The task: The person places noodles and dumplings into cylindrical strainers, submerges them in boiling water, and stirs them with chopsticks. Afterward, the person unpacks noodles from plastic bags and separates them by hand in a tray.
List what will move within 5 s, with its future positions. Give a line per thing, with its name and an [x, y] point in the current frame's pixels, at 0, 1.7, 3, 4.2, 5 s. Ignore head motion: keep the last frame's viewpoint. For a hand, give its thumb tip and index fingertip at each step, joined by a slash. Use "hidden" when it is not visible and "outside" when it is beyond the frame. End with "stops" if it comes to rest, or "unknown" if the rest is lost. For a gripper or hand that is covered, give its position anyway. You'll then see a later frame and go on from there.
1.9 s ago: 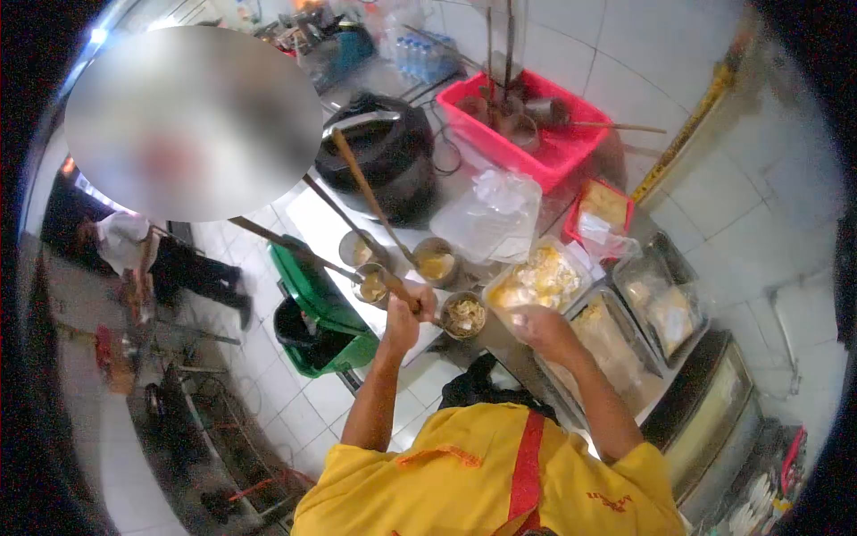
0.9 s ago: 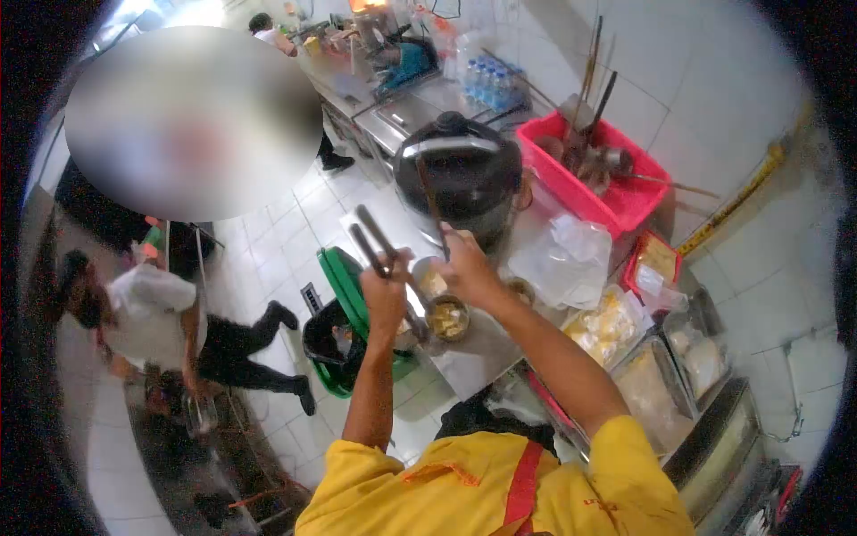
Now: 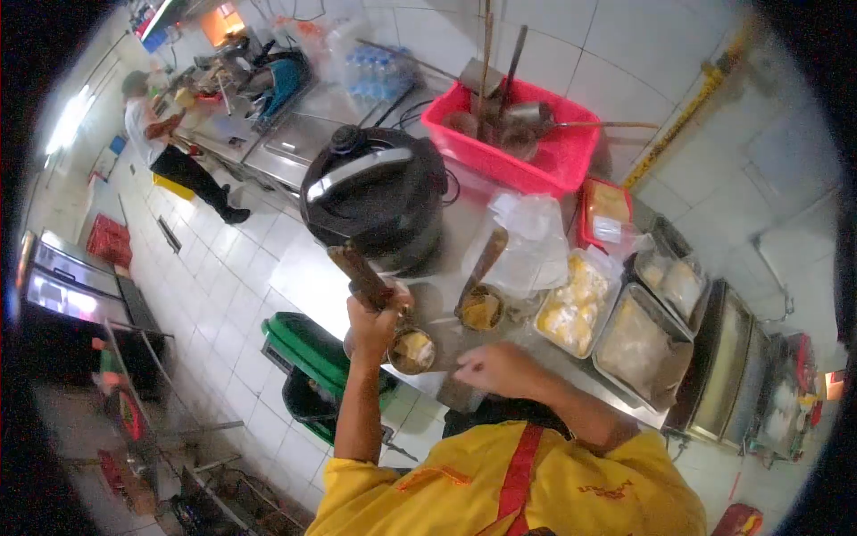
wooden-handled cylindrical strainer: [478, 301] [735, 377] [730, 371] stops
bunch of wooden-handled cylindrical strainers: [399, 338] [753, 438] [754, 418] [746, 420] [743, 417]
long metal chopsticks: hidden [779, 450] [736, 449] [736, 414] [734, 421]
left hand: [396, 294]/[396, 283] [774, 413]/[771, 412] [763, 400]/[758, 403] stops
right hand: [463, 370]/[459, 333] [784, 376]/[783, 372] [737, 457]/[736, 457] [741, 417]/[738, 415] [736, 417]/[733, 415]

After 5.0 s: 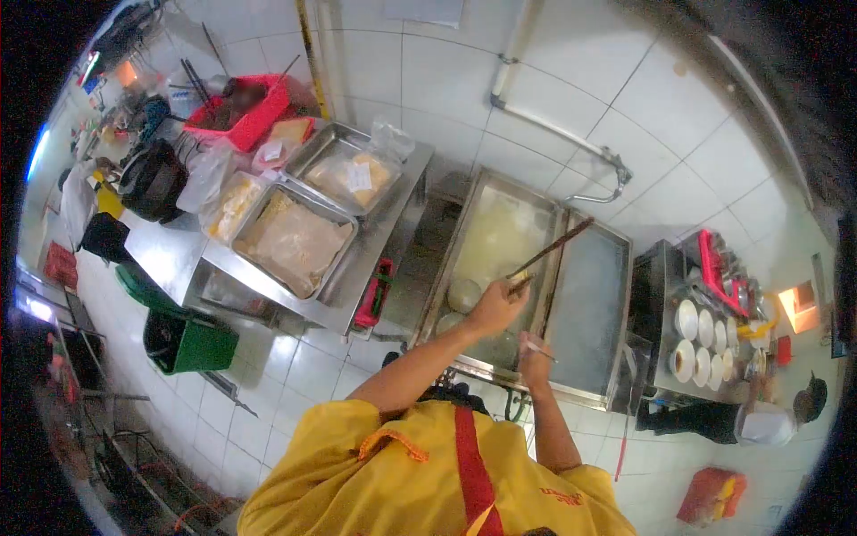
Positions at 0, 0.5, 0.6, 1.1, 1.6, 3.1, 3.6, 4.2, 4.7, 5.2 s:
long metal chopsticks: [528, 344] [530, 347] [530, 342] [513, 354] [485, 342] [519, 315] [520, 313] [521, 315] [517, 318] [523, 312]
left hand: [527, 287]/[525, 293] [531, 290]/[524, 299] [526, 290]/[527, 287] [524, 288]/[518, 295] [519, 285]/[512, 292] [536, 344]/[523, 348] stops
right hand: [523, 336]/[524, 335] [528, 339]/[522, 348] [533, 336]/[524, 345] [514, 350]/[511, 351] [482, 339]/[483, 342] [518, 318]/[515, 312] [510, 318]/[509, 312] [516, 310]/[515, 314] stops

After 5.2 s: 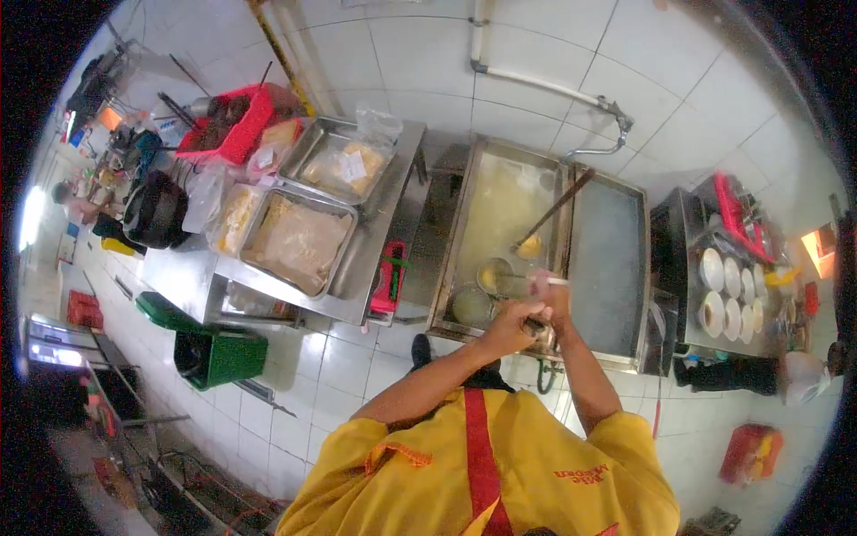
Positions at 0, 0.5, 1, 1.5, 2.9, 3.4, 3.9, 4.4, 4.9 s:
long metal chopsticks: [537, 279] [576, 314] [542, 335] [537, 331] [600, 278] [590, 259] [545, 261] [550, 251] [561, 250]
left hand: [551, 314]/[538, 318] [548, 267]/[542, 278] [547, 268]/[536, 285] [544, 267]/[532, 286] [590, 190]/[571, 210] [566, 192]/[550, 216] [560, 205]/[539, 224] [561, 194]/[537, 217] [559, 197]/[538, 220]
right hand: [531, 280]/[526, 281] [564, 312]/[560, 312] [535, 325]/[536, 327] [530, 325]/[534, 329] [597, 273]/[596, 270] [586, 250]/[582, 252] [544, 257]/[545, 258] [547, 248]/[547, 251] [554, 247]/[551, 249]

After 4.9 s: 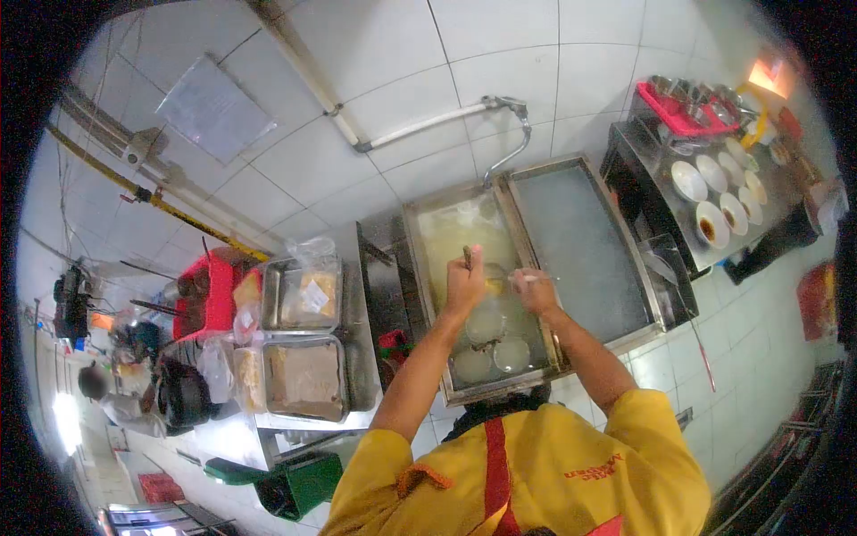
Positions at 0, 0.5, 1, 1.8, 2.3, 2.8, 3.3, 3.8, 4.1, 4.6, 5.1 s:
long metal chopsticks: [522, 277] [523, 283] [520, 289] [520, 285] [540, 290] [529, 299] [531, 291] [532, 301] [523, 290] [536, 288] [563, 371]
left hand: [479, 246]/[474, 278] [480, 247]/[476, 282] [477, 251]/[473, 284] [479, 252]/[474, 283] [463, 254]/[467, 279] [444, 276]/[446, 295] [453, 283]/[454, 308] [486, 259]/[484, 288] [477, 249]/[473, 271] [452, 299]/[466, 284] [509, 338]/[499, 350]
right hand: [513, 279]/[513, 281] [517, 283]/[518, 284] [516, 286]/[518, 285] [517, 283]/[518, 282] [535, 280]/[526, 289] [524, 288]/[523, 292] [520, 288]/[524, 290] [523, 299]/[528, 301] [522, 291]/[521, 291] [524, 287]/[523, 286] [554, 367]/[555, 366]

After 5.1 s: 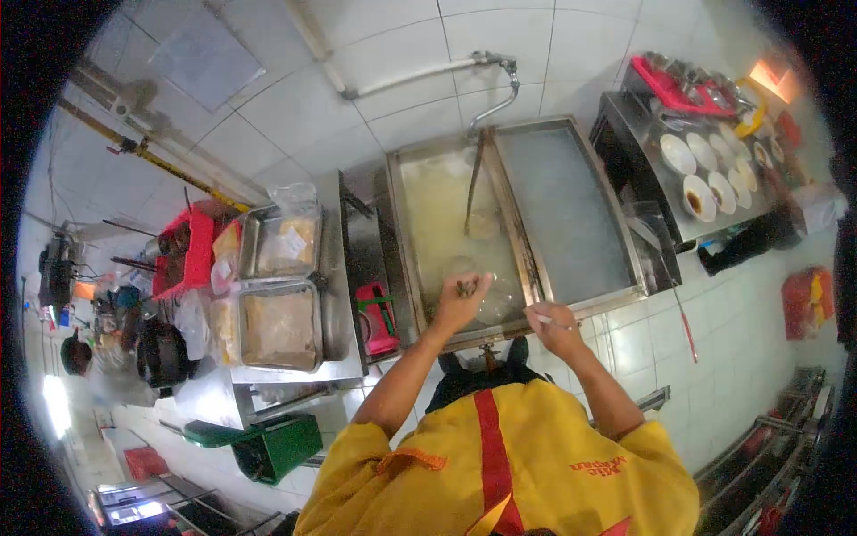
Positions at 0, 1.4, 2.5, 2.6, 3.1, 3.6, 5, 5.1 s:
bunch of wooden-handled cylindrical strainers: [469, 288] [477, 308] [460, 311] [457, 314] [446, 317] [460, 309] [474, 293] [474, 293]
long metal chopsticks: [542, 318] [571, 334] [525, 288] [525, 285] [457, 293] [544, 218] [550, 234] [546, 232]
left hand: [487, 280]/[476, 292] [505, 339]/[490, 351] [505, 339]/[486, 351] [507, 345]/[487, 355] [511, 355]/[495, 361] [502, 318]/[490, 323] [479, 152]/[475, 189] [469, 160]/[469, 190]
right hand: [533, 312]/[534, 312] [554, 326]/[551, 328] [511, 286]/[507, 288] [504, 279]/[502, 284] [444, 309]/[448, 301] [529, 219]/[526, 224] [539, 228]/[537, 228] [537, 227]/[534, 228]

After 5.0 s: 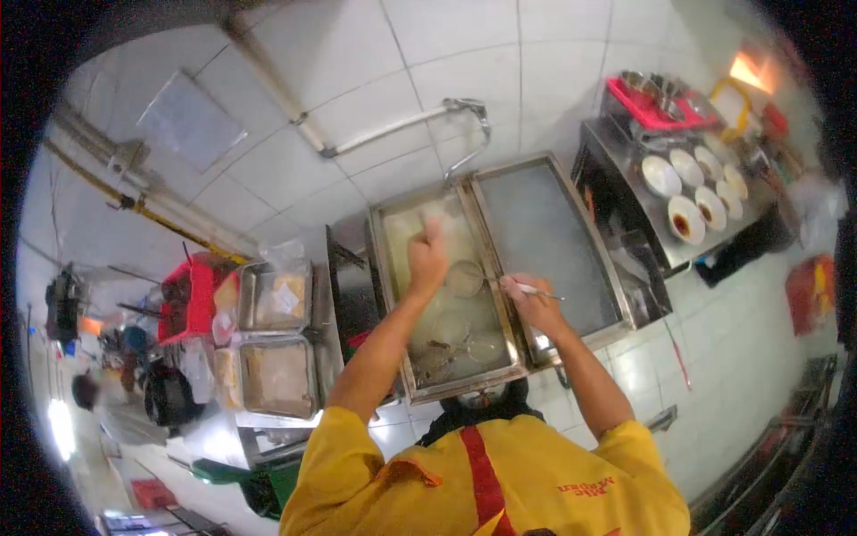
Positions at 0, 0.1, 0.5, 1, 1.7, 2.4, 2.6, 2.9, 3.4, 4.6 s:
wooden-handled cylindrical strainer: [461, 275] [458, 276] [449, 264] [448, 257] [440, 264] [437, 288] [443, 283] [431, 284] [449, 285] [440, 289]
long metal chopsticks: [521, 287] [514, 288] [500, 299] [501, 296] [510, 296] [491, 308] [490, 302] [509, 300] [488, 301] [520, 301]
left hand: [439, 218]/[440, 253] [428, 228]/[433, 256] [415, 256]/[420, 279] [414, 269]/[421, 286] [394, 266]/[402, 291] [391, 264]/[399, 289] [395, 271]/[404, 294] [385, 268]/[396, 290] [401, 271]/[413, 292] [379, 274]/[390, 292]
right hand: [509, 283]/[508, 282] [504, 284]/[503, 284] [486, 284]/[485, 287] [492, 282]/[491, 277] [533, 296]/[517, 293] [480, 301]/[483, 302] [476, 296]/[476, 297] [502, 289]/[495, 301] [476, 293]/[481, 297] [539, 299]/[524, 299]

